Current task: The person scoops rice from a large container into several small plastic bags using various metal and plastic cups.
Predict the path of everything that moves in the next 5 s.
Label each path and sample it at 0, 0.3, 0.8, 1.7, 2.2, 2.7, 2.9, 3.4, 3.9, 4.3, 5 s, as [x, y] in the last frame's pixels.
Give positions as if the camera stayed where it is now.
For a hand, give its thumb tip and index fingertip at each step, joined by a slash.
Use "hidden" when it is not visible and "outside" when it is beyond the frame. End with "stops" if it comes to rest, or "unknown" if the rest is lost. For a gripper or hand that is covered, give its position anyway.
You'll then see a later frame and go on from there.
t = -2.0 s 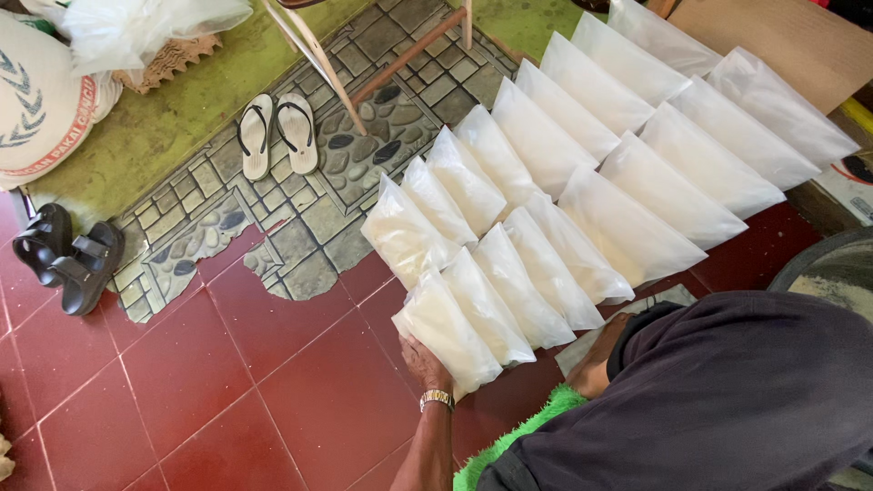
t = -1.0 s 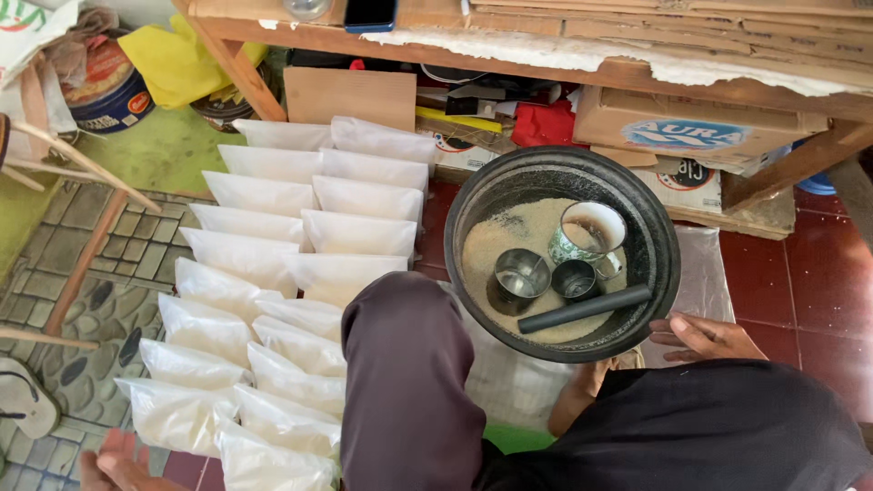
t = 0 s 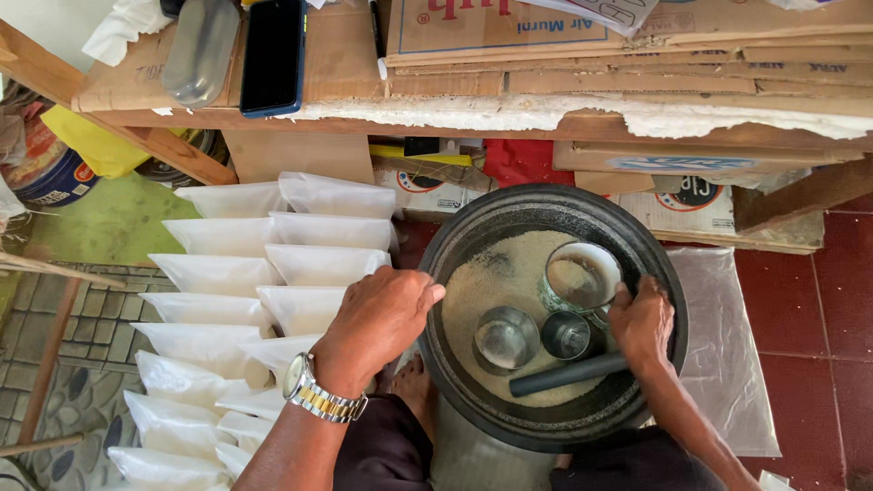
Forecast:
green and white enamel mug: [580, 280] [580, 280] [580, 280] [580, 280] [580, 280] [580, 280] [580, 280] [580, 280] [580, 280] [581, 278] [590, 262]
wide steel cup: [506, 340] [506, 340] [504, 349] [492, 265] stops
small dark metal cup: [566, 336] [566, 336] [566, 336] [566, 336] [566, 336] [563, 329] [554, 325] [516, 295] [501, 342] [494, 355] [513, 375]
left hand: [436, 283]/[429, 282] [443, 286]/[429, 296] [436, 285]/[420, 303] [442, 280]/[430, 296] [449, 281]/[434, 298] [455, 279]/[435, 304] [459, 276]/[440, 303] [472, 281]/[444, 312] [481, 346]/[484, 361] [476, 354]/[474, 358] [501, 358]/[495, 364]
right hand: [619, 287]/[641, 277] [514, 326]/[506, 298] [524, 335]/[527, 330] [510, 273]/[508, 243] [579, 320]/[587, 321] [581, 363]/[575, 352] [565, 338]/[570, 345] [529, 314]/[533, 323] [589, 324]/[585, 315] [594, 295]/[603, 308] [610, 290]/[616, 303]

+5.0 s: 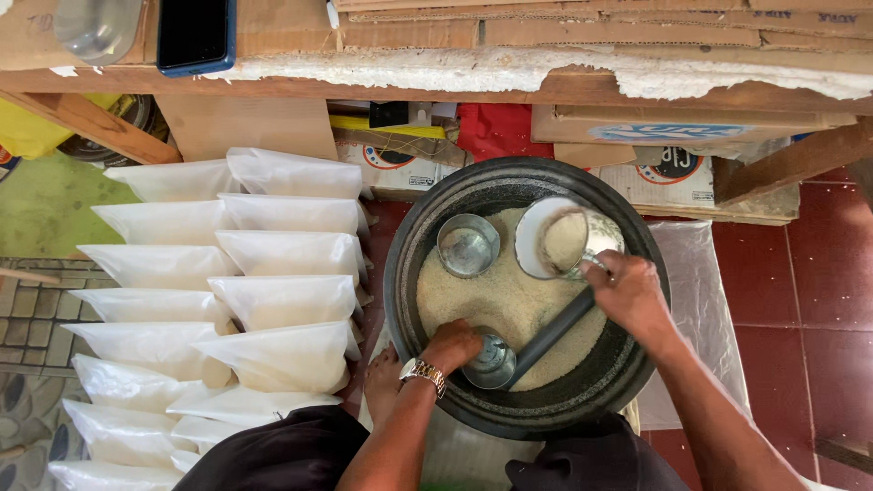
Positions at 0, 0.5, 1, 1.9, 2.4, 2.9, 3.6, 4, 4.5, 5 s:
green and white enamel mug: [566, 240] [554, 252] [559, 255] [544, 280] [543, 288] [544, 287] [556, 280] [532, 302] [508, 315] [601, 298]
small dark metal cup: [488, 360] [487, 341] [493, 341] [525, 205] [538, 216] [515, 199] [525, 235] stops
left hand: [476, 343]/[470, 349] [471, 300]/[447, 273] [504, 320]/[477, 313] [508, 218]/[505, 231] [515, 213]/[521, 225] [498, 207]/[488, 223] [468, 297]/[447, 274] [476, 317]/[467, 311] [495, 314]/[478, 315] [512, 298]/[522, 260]
right hand: [587, 269]/[593, 283] [552, 296]/[554, 296] [558, 305]/[559, 300] [549, 334]/[553, 339] [545, 347]/[547, 344] [546, 340]/[547, 346] [546, 326]/[550, 335] [529, 353]/[538, 361] [526, 354]/[540, 366] [624, 333]/[654, 367]

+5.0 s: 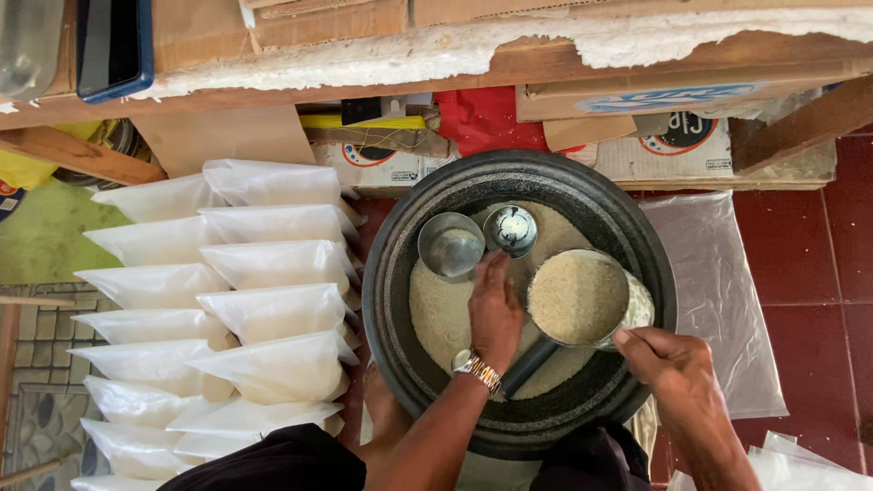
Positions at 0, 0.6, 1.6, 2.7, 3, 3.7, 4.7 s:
green and white enamel mug: [587, 299] [606, 303] [621, 307] [628, 309] [633, 310] [636, 277] [554, 307]
small dark metal cup: [509, 230] [499, 308] [491, 314] stops
gray plastic pipe: [535, 359] [535, 359] [545, 351] [488, 417] [264, 431] [236, 318] [275, 299]
left hand: [503, 295]/[510, 255] [499, 342]/[504, 343] [525, 360]/[523, 359] [490, 364]/[461, 360] [195, 396]/[209, 388] [226, 370]/[229, 371] [258, 344]/[240, 339]
right hand: [617, 334]/[651, 373] [644, 348]/[677, 392] [661, 350]/[650, 351] [668, 349]/[666, 369] [671, 348]/[693, 406] [673, 307]/[686, 340] [587, 335]/[624, 378]

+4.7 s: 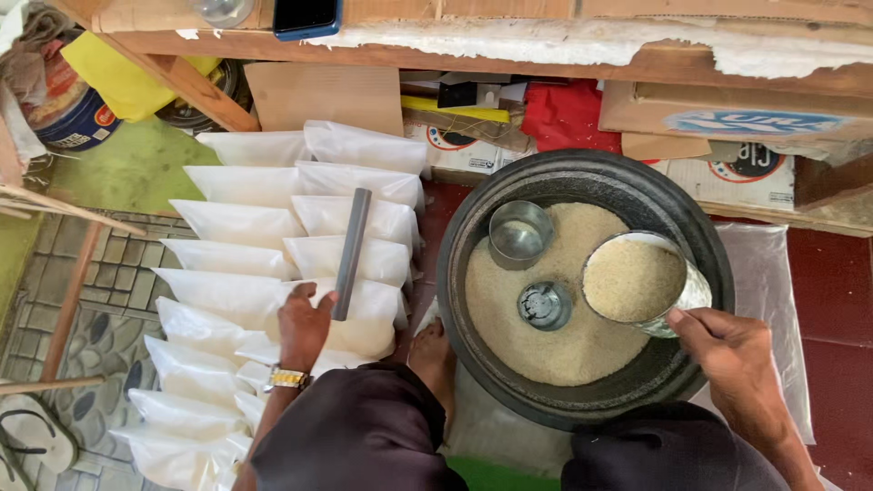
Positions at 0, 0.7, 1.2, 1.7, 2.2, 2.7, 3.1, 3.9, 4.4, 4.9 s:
green and white enamel mug: [642, 282] [641, 288] [652, 274] [666, 268] [664, 268] [667, 263] [669, 267] [659, 270] [671, 264] [666, 272]
left hand: [331, 291]/[313, 285] [470, 228]/[445, 255] [469, 200]/[444, 217] [492, 191]/[466, 203] [510, 179]/[483, 193] [521, 177]/[495, 188] [507, 175]/[479, 187] [510, 171]/[481, 184] [512, 169]/[486, 178] [515, 168]/[486, 174]
right hand: [671, 311]/[706, 349] [642, 317]/[667, 341] [656, 308]/[694, 329] [663, 303]/[695, 320] [657, 303]/[684, 320] [659, 299]/[684, 316] [661, 305]/[685, 321] [655, 318]/[677, 332] [666, 318]/[684, 334] [662, 331]/[669, 342]

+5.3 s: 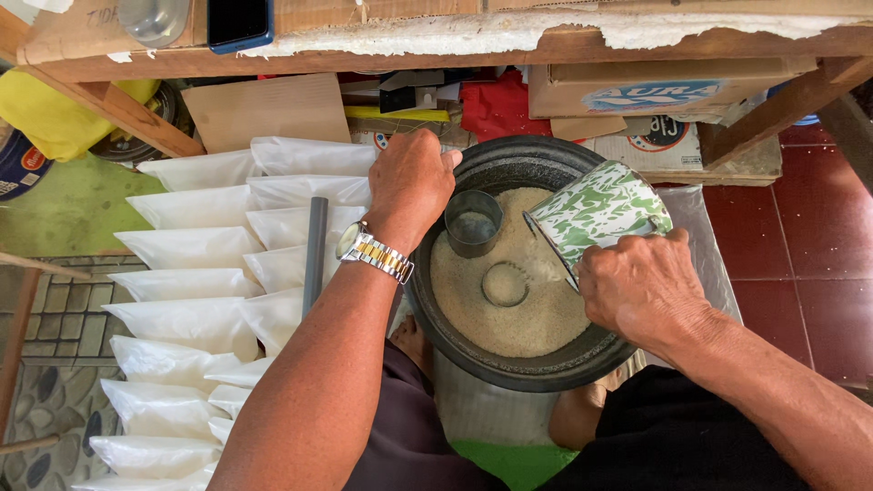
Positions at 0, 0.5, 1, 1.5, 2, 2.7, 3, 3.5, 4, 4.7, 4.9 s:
green and white enamel mug: [596, 221] [583, 228] [589, 220] [578, 236] [573, 221] [574, 227] [587, 222] [610, 221] [578, 231] [557, 215] [558, 220]
left hand: [455, 151]/[431, 163] [456, 149]/[430, 160] [454, 146]/[428, 160] [456, 149]/[430, 159] [457, 149]/[434, 161] [457, 145]/[435, 158] [462, 144]/[439, 158] [453, 147]/[430, 158] [385, 142]/[372, 178] [331, 312]/[313, 310] [336, 310]/[316, 300]
right hand: [602, 281]/[606, 282] [597, 289]/[596, 291] [600, 286]/[601, 284] [587, 296]/[589, 294] [589, 292]/[593, 289] [594, 298]/[597, 297] [602, 291]/[604, 289] [627, 245]/[648, 266] [597, 238]/[604, 250] [575, 255]/[578, 253] [587, 264]/[587, 266]

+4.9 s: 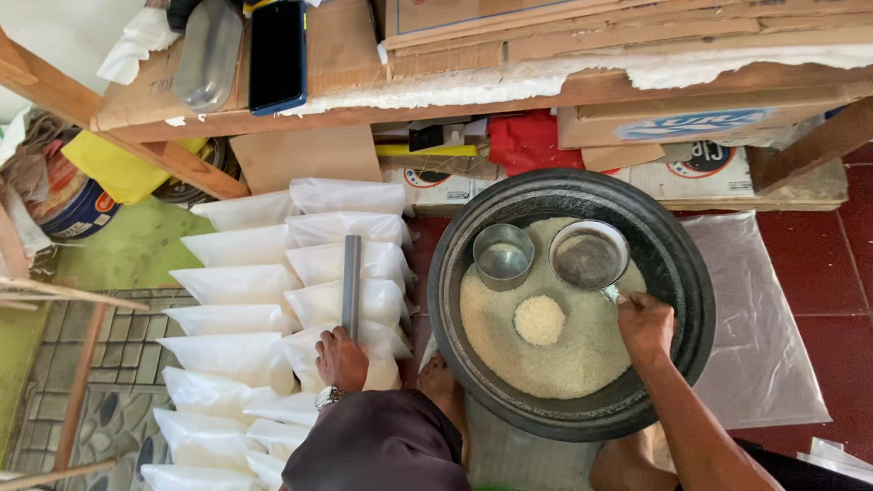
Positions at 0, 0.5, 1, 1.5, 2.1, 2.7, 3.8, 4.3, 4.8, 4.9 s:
gray plastic pipe: [351, 292] [327, 308] [514, 314] [573, 341] [575, 329] [583, 315] [392, 349] [399, 347] [406, 345] [406, 345]
left hand: [364, 343]/[344, 334] [300, 363]/[292, 344] [456, 329]/[471, 309] [471, 301]/[476, 278] [486, 307]/[491, 281] [484, 312]/[491, 283] [409, 412]/[388, 382] unknown
right hand: [625, 298]/[626, 300] [636, 276]/[631, 271] [545, 336]/[533, 298] [577, 356]/[567, 336] [581, 350]/[564, 321] [588, 339]/[580, 305] [632, 296]/[620, 295] [518, 316]/[537, 287] [483, 277]/[487, 224] [484, 273]/[493, 217]

